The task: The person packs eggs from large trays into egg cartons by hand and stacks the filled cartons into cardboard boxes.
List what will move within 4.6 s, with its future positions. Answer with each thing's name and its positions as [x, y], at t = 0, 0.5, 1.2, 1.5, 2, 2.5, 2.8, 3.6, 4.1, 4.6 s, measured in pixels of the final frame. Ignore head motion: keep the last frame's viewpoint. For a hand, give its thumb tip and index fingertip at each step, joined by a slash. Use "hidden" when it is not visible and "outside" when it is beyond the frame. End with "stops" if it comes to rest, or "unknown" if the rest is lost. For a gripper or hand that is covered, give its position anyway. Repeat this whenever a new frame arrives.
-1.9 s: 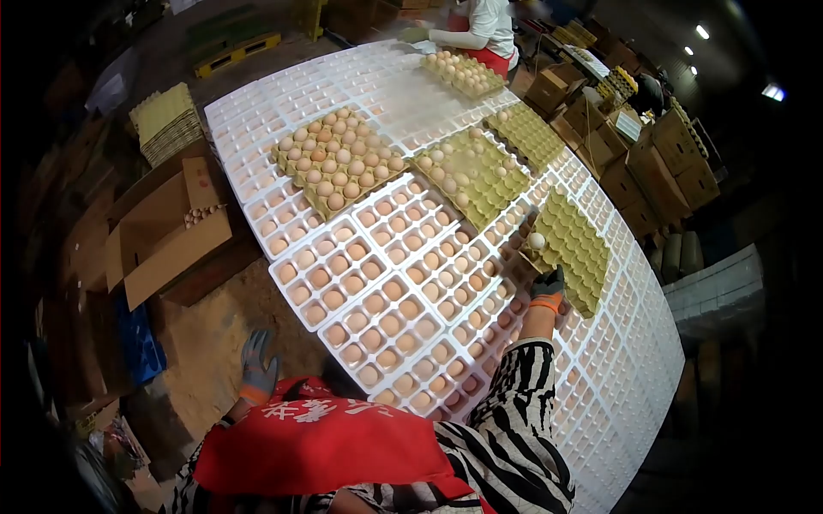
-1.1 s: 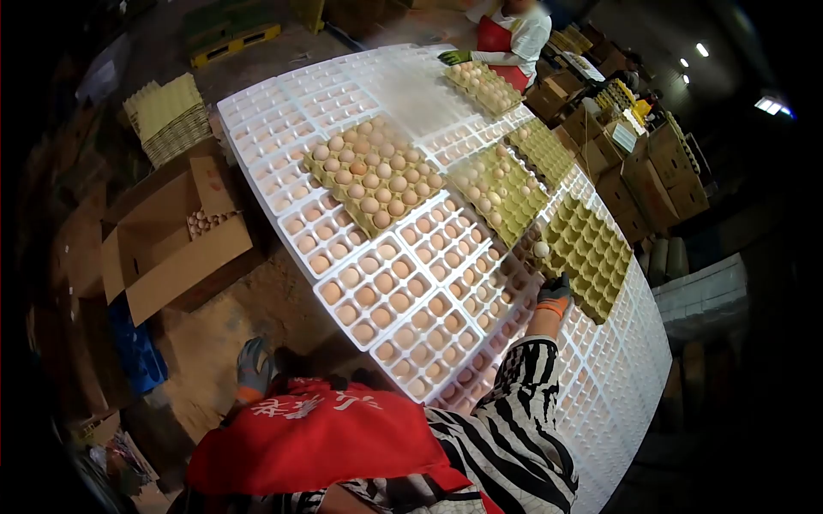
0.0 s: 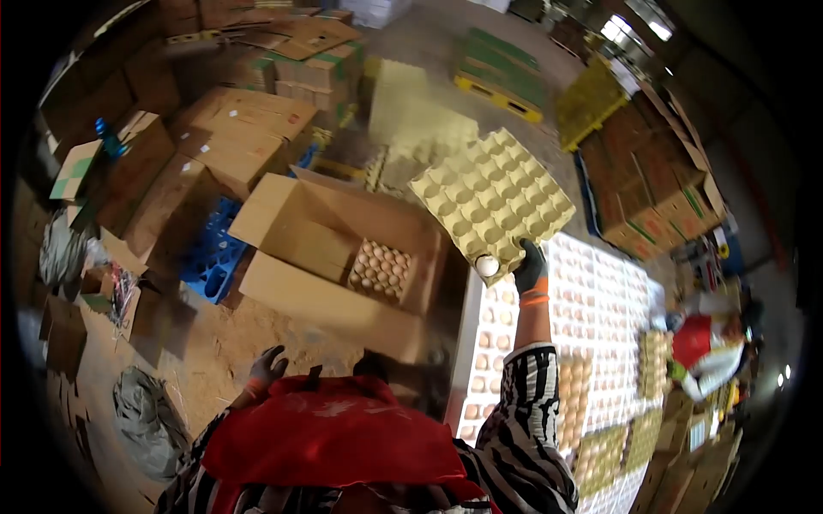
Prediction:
yellow pulp tray with one white egg: [492, 203] [437, 124] [445, 125] [439, 132] stops
yellow pulp tray full of brown eggs: [571, 401] [571, 401] [571, 401] [571, 401] [571, 401] [571, 401] [571, 401] [571, 401] [552, 410] [556, 420]
orange-brown egg: [556, 396] [556, 396] [556, 396] [556, 396] [556, 396] [556, 396] [556, 396] [556, 396] [546, 404] [551, 418]
left hand: [285, 362]/[281, 348] [307, 350]/[294, 339] [311, 354]/[298, 346] [320, 348]/[307, 339] [303, 361]/[302, 361] [354, 331]/[361, 321] [417, 407]/[434, 399] [505, 420]/[517, 402] [553, 352]/[545, 353] [550, 378]/[551, 368]
right hand: [517, 247]/[517, 238] [493, 136]/[506, 131] [428, 139]/[424, 133] [423, 150]/[417, 142] [418, 160]/[416, 146] [425, 393]/[431, 378] [461, 485]/[470, 476] [523, 482]/[531, 474] [543, 454]/[540, 452] [555, 463]/[553, 457]

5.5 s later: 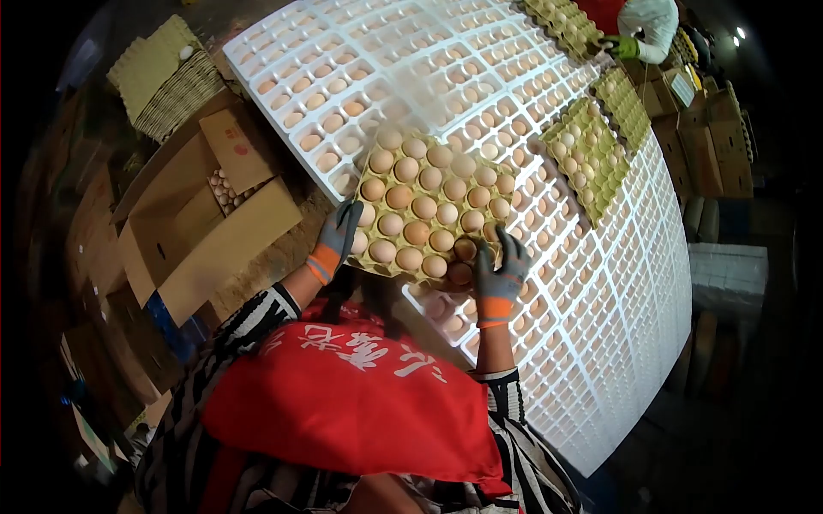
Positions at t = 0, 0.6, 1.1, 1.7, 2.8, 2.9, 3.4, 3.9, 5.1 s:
yellow pulp tray full of brown eggs: [431, 209] [431, 211] [433, 211] [427, 212] [224, 228] [175, 254] [133, 349] [130, 357] [113, 252]
orange-brown egg: [417, 233] [416, 230] [578, 225] hidden hidden hidden hidden hidden hidden
left hand: [357, 207]/[361, 197] [352, 210]/[360, 207] [353, 203]/[369, 202] [336, 207]/[350, 200] [175, 267]/[181, 258] [145, 289]/[153, 282] [135, 401]/[140, 391] [138, 403]/[140, 396] [98, 272]/[100, 274]
right hand: [479, 247]/[495, 230] [410, 243]/[425, 221] [586, 233]/[584, 229] [576, 209]/[576, 202] [271, 214]/[281, 201] [187, 250]/[192, 226] [117, 308]/[125, 305] [114, 328]/[119, 321] [114, 231]/[118, 229]

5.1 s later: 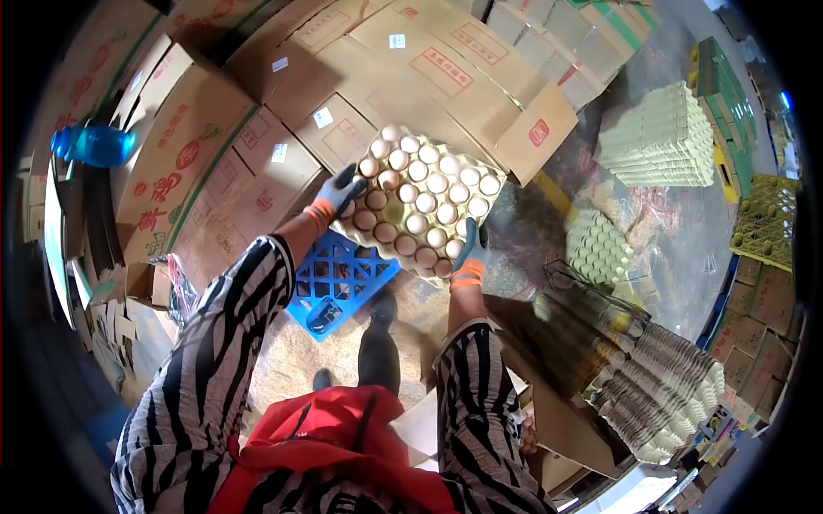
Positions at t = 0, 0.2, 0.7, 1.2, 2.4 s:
left hand: [364, 179]/[356, 165] [370, 165]/[364, 151] [309, 341]/[308, 327] [272, 341]/[279, 324] [308, 512]/[313, 504]
right hand: [468, 221]/[467, 217] [459, 220]/[465, 215] [404, 274]/[416, 260] [380, 468]/[388, 453] [211, 479]/[213, 475]

